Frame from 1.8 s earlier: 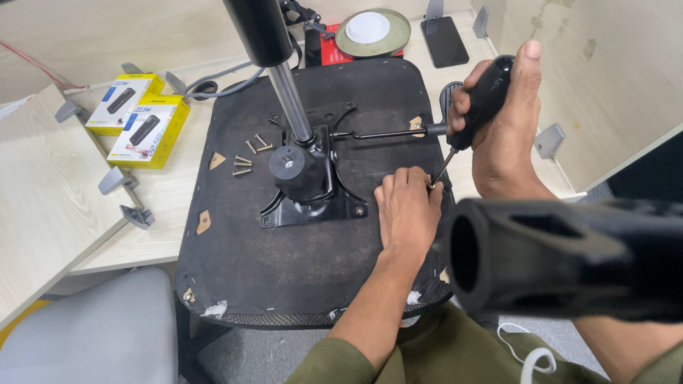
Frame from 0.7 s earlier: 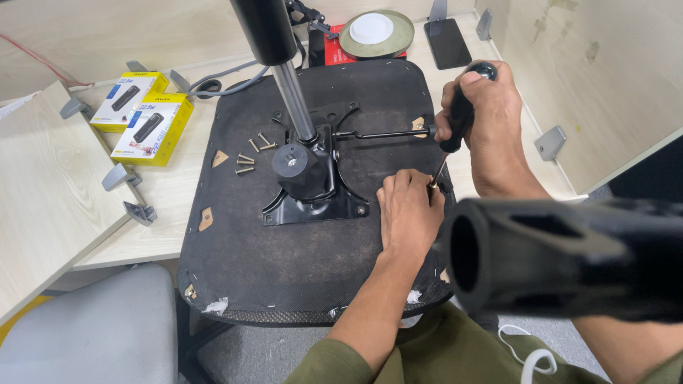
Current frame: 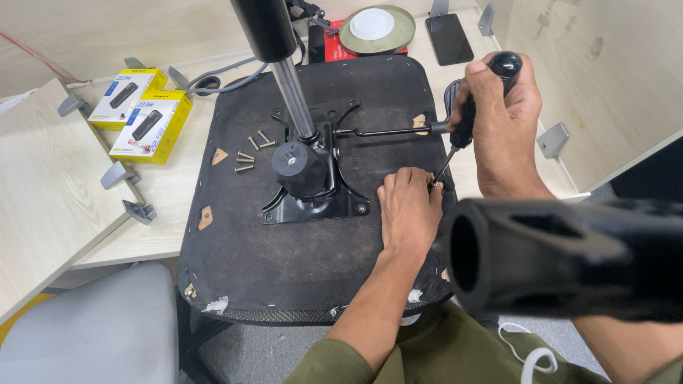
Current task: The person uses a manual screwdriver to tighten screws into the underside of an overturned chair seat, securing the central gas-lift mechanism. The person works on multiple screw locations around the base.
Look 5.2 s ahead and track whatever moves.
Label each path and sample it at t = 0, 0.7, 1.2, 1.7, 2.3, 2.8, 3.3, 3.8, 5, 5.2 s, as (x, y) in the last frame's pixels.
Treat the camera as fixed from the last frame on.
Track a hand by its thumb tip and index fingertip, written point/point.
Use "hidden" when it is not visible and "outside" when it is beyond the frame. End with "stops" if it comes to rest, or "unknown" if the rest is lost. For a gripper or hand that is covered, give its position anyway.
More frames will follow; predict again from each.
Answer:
black-handled screwdriver: (470, 119) (449, 120) (467, 115) (470, 116) (461, 116) (466, 119) (454, 122) (468, 117) (453, 118) (451, 118)
right hand: (479, 59)/(478, 72) (448, 62)/(458, 75) (510, 46)/(461, 81) (500, 58)/(480, 75) (505, 44)/(465, 75) (507, 45)/(470, 96) (497, 55)/(441, 97) (499, 40)/(466, 92) (464, 57)/(464, 76) (473, 60)/(450, 83)

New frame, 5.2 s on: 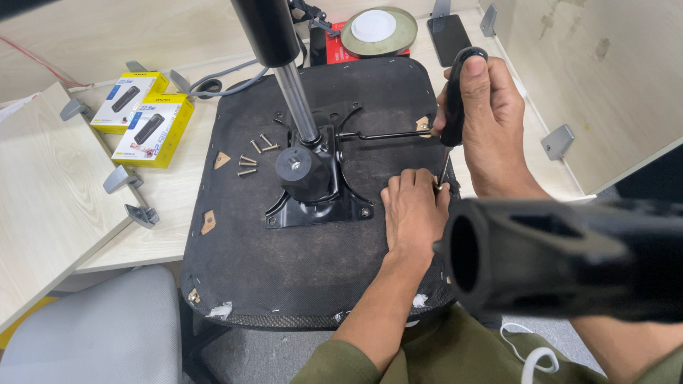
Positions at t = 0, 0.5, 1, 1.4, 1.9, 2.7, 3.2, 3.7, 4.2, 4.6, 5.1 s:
black-handled screwdriver: (454, 119) (467, 120) (459, 117) (472, 121) (470, 113) (474, 117) (454, 120) (472, 128) (466, 125) (462, 128) (451, 132)
right hand: (476, 62)/(452, 84) (498, 46)/(467, 93) (497, 46)/(456, 81) (530, 38)/(475, 88) (526, 45)/(470, 78) (548, 36)/(474, 88) (464, 50)/(466, 69) (532, 37)/(470, 102) (485, 47)/(470, 90) (477, 58)/(460, 99) (454, 70)/(443, 108)

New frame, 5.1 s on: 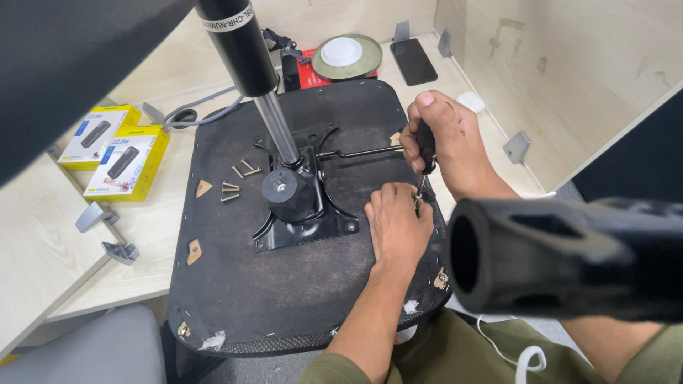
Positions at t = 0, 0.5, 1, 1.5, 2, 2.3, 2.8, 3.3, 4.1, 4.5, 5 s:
black-handled screwdriver: (427, 148) (430, 143) (429, 150) (437, 142) (455, 133) (449, 132) (448, 143) (452, 140) (445, 138) (443, 146) (437, 146)
silver screw: (418, 199) (419, 195) (423, 197) (426, 198) (426, 200) stops
right hand: (425, 94)/(418, 127) (425, 93)/(414, 126) (427, 95)/(417, 121) (442, 83)/(425, 111) (487, 58)/(452, 101) (468, 63)/(451, 90) (459, 90)/(439, 108) (475, 79)/(444, 106) (452, 79)/(434, 113) (443, 95)/(429, 114) (448, 90)/(424, 110)

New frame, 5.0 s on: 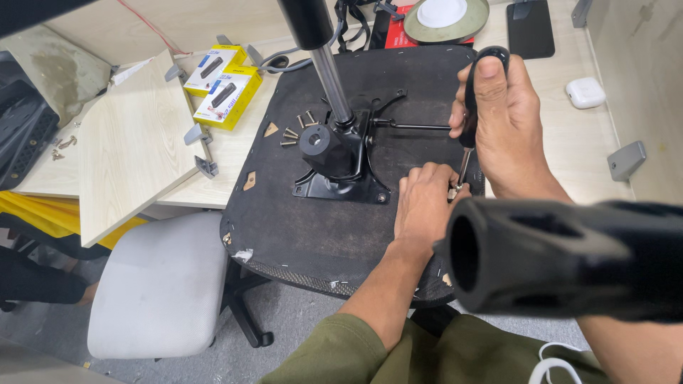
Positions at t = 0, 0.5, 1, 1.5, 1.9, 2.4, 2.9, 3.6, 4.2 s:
black-handled screwdriver: (470, 125) (484, 124) (475, 122) (475, 136) (476, 129) (464, 126) (460, 136) (492, 117) (478, 120)
left hand: (468, 187)/(455, 183) (467, 186)/(457, 181) (468, 186)/(455, 183) (467, 188)/(456, 183) (464, 190)/(452, 185) (465, 187)/(453, 185) (460, 202)/(457, 174) (459, 195)/(454, 179) (461, 192)/(456, 179)
right hand: (488, 60)/(468, 81) (536, 46)/(479, 110) (508, 52)/(483, 72) (510, 75)/(470, 120) (511, 69)/(488, 96) (499, 60)/(455, 107) (455, 86)/(442, 114) (534, 35)/(485, 104) (526, 41)/(468, 96)

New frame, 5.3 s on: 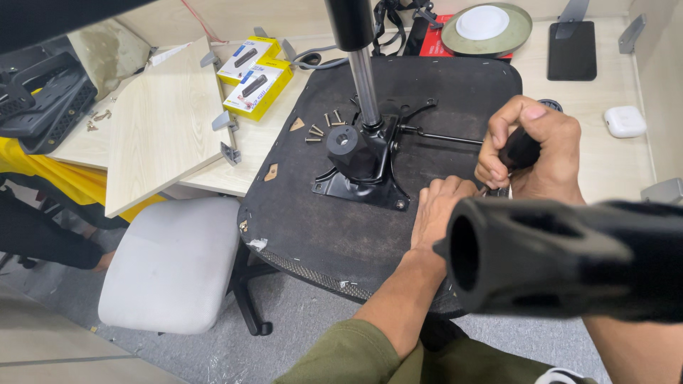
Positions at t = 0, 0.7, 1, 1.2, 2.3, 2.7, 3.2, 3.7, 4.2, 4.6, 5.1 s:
black-handled screwdriver: (515, 159) (519, 154) (528, 156) (535, 157) (544, 203) (512, 212) (496, 210) (447, 217) (436, 241) hidden hidden
silver screw: hidden (472, 204) (474, 207) (471, 207) (480, 196) (474, 204) (430, 236) hidden hidden hidden (279, 165)
left hand: (483, 207)/(477, 196) (492, 205)/(475, 206) (480, 211)/(478, 202) (478, 211)/(475, 203) (477, 189)/(476, 194) (474, 192)/(476, 199) (445, 227)/(447, 229) (337, 224)/(343, 224) (327, 214)/(329, 212) (306, 184)/(313, 183) (303, 164)/(305, 164)
right hand: (536, 104)/(504, 141) (542, 93)/(515, 133) (560, 92)/(528, 133) (575, 91)/(536, 134) (604, 142)/(545, 174) (558, 156)/(512, 188) (541, 151)/(513, 180) (474, 187)/(458, 206) (409, 227)/(424, 234) (389, 246)/(409, 247) (380, 254)/(403, 257)

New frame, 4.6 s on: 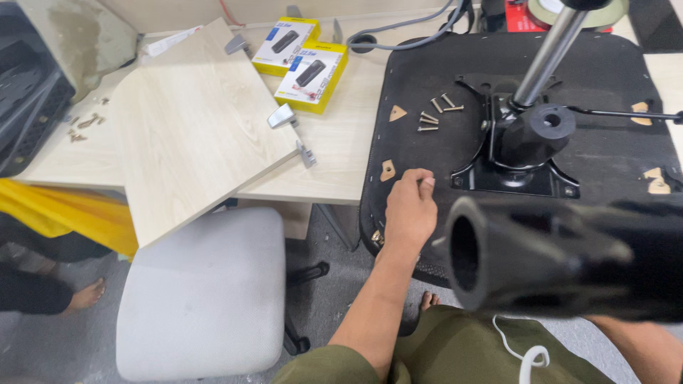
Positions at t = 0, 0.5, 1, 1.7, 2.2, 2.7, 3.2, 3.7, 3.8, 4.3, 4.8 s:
black-handled screwdriver: hidden hidden hidden (559, 242) (575, 275) (561, 316) hidden hidden hidden outside outside
silver screw: hidden (417, 156) (422, 138) (443, 126) stops
left hand: (429, 177)/(427, 176) (417, 154)/(414, 155) (427, 147)/(426, 142) (430, 154)/(425, 139) (455, 181)/(427, 155) (460, 200)/(418, 174) (474, 231)/(430, 203) (552, 275)/(507, 236) (574, 279)/(528, 235) (671, 288)/(660, 255) outside/(676, 245)
right hand: (550, 235)/(571, 233) (543, 245)/(566, 245) (507, 238)/(537, 232) (503, 247)/(541, 246) (515, 294)/(551, 268) (542, 345)/(556, 301) outside outside outside outside outside

